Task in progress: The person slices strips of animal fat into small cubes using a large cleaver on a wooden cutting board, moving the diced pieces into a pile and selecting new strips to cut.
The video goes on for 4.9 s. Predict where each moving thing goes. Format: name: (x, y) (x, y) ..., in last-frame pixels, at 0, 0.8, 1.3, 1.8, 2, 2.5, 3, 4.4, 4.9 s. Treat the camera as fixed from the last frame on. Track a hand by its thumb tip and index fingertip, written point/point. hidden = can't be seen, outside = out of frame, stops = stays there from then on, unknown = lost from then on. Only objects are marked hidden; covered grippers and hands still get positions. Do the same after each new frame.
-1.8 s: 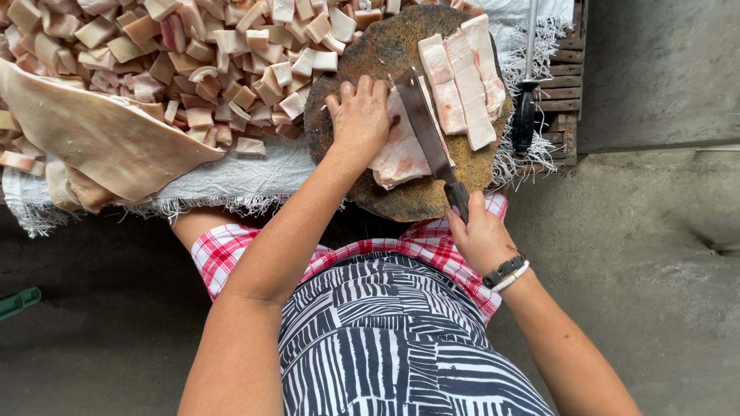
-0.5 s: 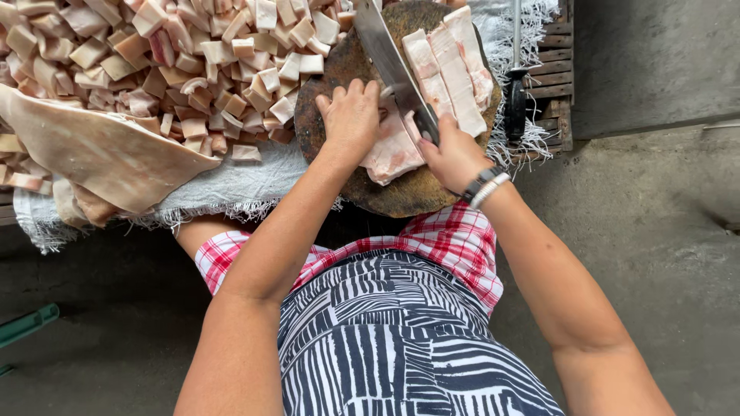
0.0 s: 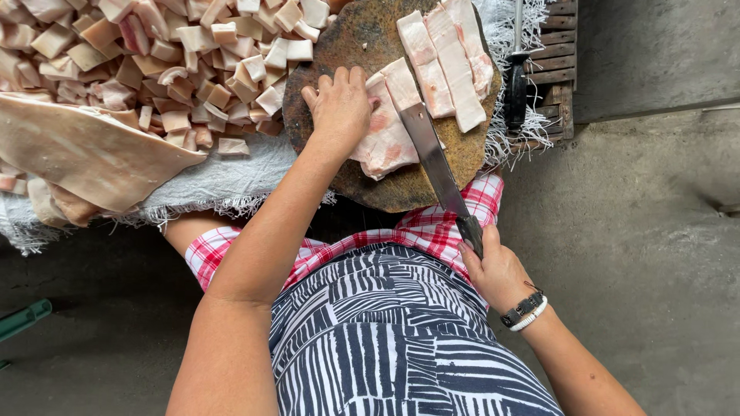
cleaver with black handle: (439, 173) (395, 73) (403, 98) (409, 107) (429, 154) (393, 74) (405, 109) (403, 96) (460, 181)
small slab of pork fat: (385, 129) (387, 135) (389, 135) (378, 123) (381, 131) (390, 131) (394, 143) (405, 156) (387, 153)
left hand: (376, 102)/(358, 78) (369, 103)/(368, 80) (377, 106)/(381, 95) (353, 106)/(351, 83) (357, 117)/(362, 99) (369, 103)/(374, 103) (383, 125)/(391, 120) (410, 160)/(401, 156) (380, 163)/(371, 145)
right hand: (463, 247)/(481, 236) (420, 149)/(438, 138) (433, 173)/(453, 164) (438, 182)/(457, 170) (456, 222)/(476, 214) (425, 142)/(443, 130) (441, 184)/(457, 173) (442, 168)/(460, 159) (504, 238)/(525, 232)

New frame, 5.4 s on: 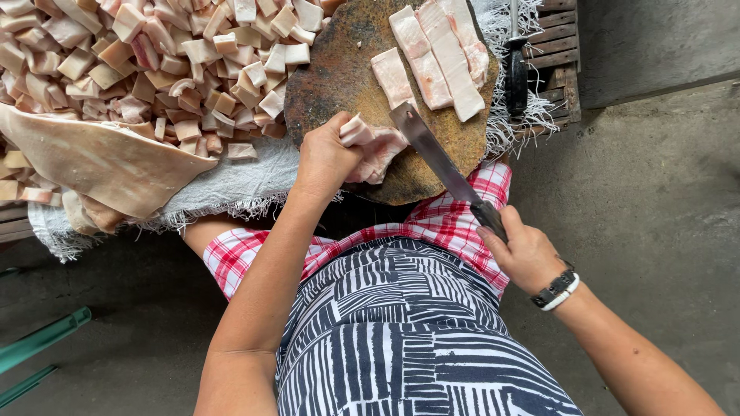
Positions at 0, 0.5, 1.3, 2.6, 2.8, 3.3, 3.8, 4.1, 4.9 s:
cleaver with black handle: (444, 168) (454, 194) (450, 170) (445, 183) (453, 166) (444, 118) (530, 64) (418, 146) (401, 108)
small slab of pork fat: (372, 149) (358, 149) (375, 138) (348, 153) (329, 145) (377, 127) (377, 128) (377, 140) (385, 153)
long strip of pork fat: (395, 84) (395, 84) (395, 84) (395, 84) (398, 83) (394, 61) stops
left hand: (363, 144)/(356, 124) (343, 149)/(345, 130) (361, 138)/(366, 118) (336, 155)/(338, 136) (330, 157)/(331, 131) (353, 135)/(343, 122) (351, 140)/(351, 138) (351, 147)/(351, 143) (391, 132)/(387, 112)
right hand: (483, 234)/(499, 227) (495, 260)/(516, 253) (487, 238)/(509, 233) (475, 252)/(492, 244) (482, 239)/(499, 238) (461, 213)/(474, 202) (501, 180)/(520, 169) (446, 209)/(465, 198) (432, 181)/(450, 172)

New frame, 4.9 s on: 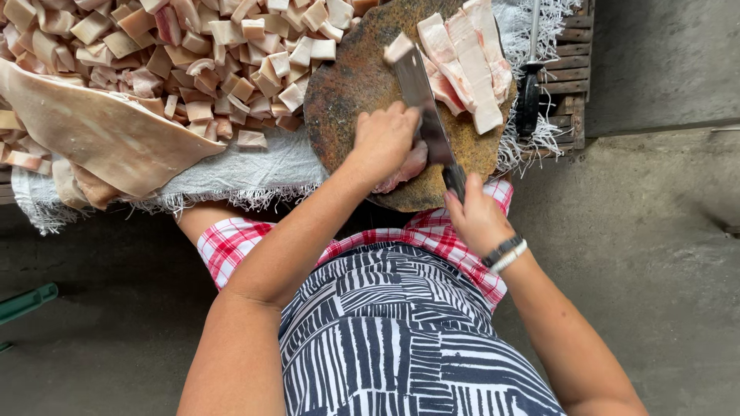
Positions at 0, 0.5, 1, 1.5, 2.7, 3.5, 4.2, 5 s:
cleaver with black handle: (427, 118) (453, 183) (436, 109) (449, 161) (469, 197) (462, 193) (541, 104) (443, 163)
small slab of pork fat: (405, 159) (409, 151) (405, 163) (402, 156) (398, 164) (360, 145) (406, 131) (408, 156)
left hand: (413, 139)/(412, 120) (402, 144)/(400, 126) (394, 153)/(390, 133) (388, 147)/(387, 122) (372, 144)/(380, 133) (339, 148)/(348, 127) (363, 116)/(355, 89) (385, 136)/(382, 115)
right hand: (448, 192)/(466, 186) (472, 259)/(491, 249) (463, 186)/(476, 185) (475, 239)/(492, 234) (500, 267)/(521, 265) (488, 266)/(506, 259) (516, 210)/(535, 204) (472, 241)/(492, 232)

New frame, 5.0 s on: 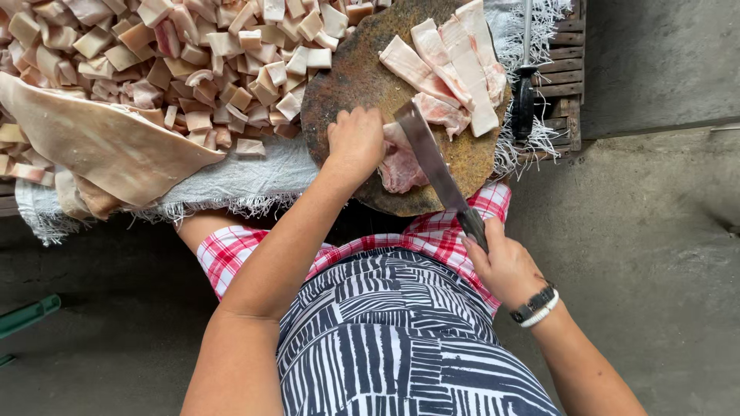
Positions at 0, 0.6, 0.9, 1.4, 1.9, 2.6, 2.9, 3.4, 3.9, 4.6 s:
cleaver with black handle: (435, 165) (426, 99) (433, 155) (449, 167) (437, 178) (447, 199) (454, 184) (455, 162) (476, 152) (487, 150)
small slab of pork fat: (400, 159) (404, 157) (394, 147) (395, 151) (407, 172) (393, 164) (364, 160) (390, 132) (386, 116) (400, 118)
left hand: (377, 140)/(373, 120) (386, 142)/(388, 129) (375, 144)/(372, 124) (372, 142)/(372, 128) (397, 184)/(395, 174) (378, 166)/(371, 158) (361, 160)/(352, 149) (381, 132)/(377, 104) (407, 143)/(408, 133) (378, 162)/(394, 132)
right hand: (466, 242)/(485, 233) (455, 185)/(470, 181) (461, 236)/(477, 226) (468, 241)/(487, 232) (467, 249)/(486, 242) (480, 264)/(497, 253) (487, 256)/(504, 254) (478, 238)/(490, 238) (484, 237)/(492, 233) (490, 239)/(499, 238)

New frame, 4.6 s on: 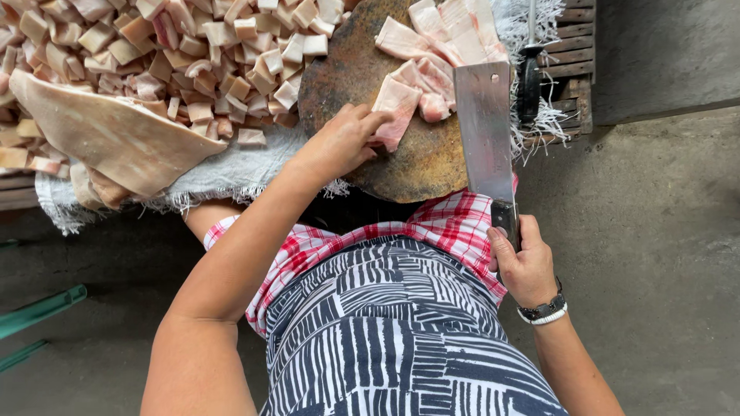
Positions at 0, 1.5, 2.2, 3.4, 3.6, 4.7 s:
cleaver with black handle: (486, 141) (434, 152) (434, 148) (458, 134) (426, 139) (414, 139)
small slab of pork fat: (394, 111) (388, 115) (387, 115) (399, 128) (389, 125) (390, 136)
left hand: (375, 157)/(390, 125) (382, 123)/(369, 110) (389, 135)/(368, 99) (393, 129)/(379, 117) (379, 125)/(360, 91) (377, 125)/(359, 99)
right hand: (490, 233)/(500, 232) (458, 234)/(462, 234) (458, 231)/(464, 228) (466, 224)/(475, 222) (448, 226)/(460, 220) (444, 214)/(462, 204)

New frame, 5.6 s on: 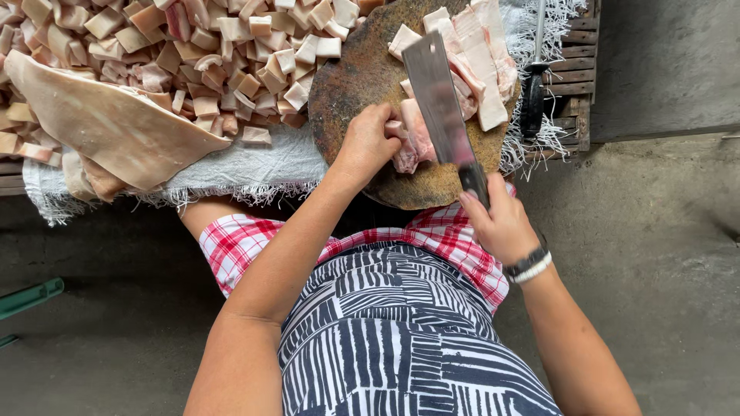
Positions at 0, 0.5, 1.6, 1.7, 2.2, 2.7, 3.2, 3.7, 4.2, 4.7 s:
cleaver with black handle: (442, 111) (442, 181) (434, 163) (442, 171) (419, 140) (468, 206) (488, 160) (480, 147) (457, 155) (459, 117)
small slab of pork fat: (409, 139) (406, 144) (399, 145) (402, 146) (406, 158) (384, 133) (340, 113) (315, 100) stops
short strip of pork fat: hidden (409, 108) (409, 108) (409, 108) (409, 108) (409, 108) (409, 108) (409, 123) (416, 141) (424, 100)
left hand: (397, 142)/(394, 122) (399, 141)/(396, 127) (391, 138)/(386, 130) (391, 137)/(383, 130) (406, 162)/(401, 163) (371, 134)/(360, 132) (331, 85)/(321, 41) (415, 148)/(395, 124) (402, 165)/(396, 140) (420, 94)/(415, 85)
right hand: (464, 197)/(477, 198) (468, 258)/(487, 253) (468, 237)/(486, 231) (475, 247)/(491, 238) (462, 210)/(480, 198) (507, 272)/(528, 265) (502, 244)/(514, 237) (485, 235)/(495, 228) (472, 235)/(482, 233) (480, 194)/(496, 191)

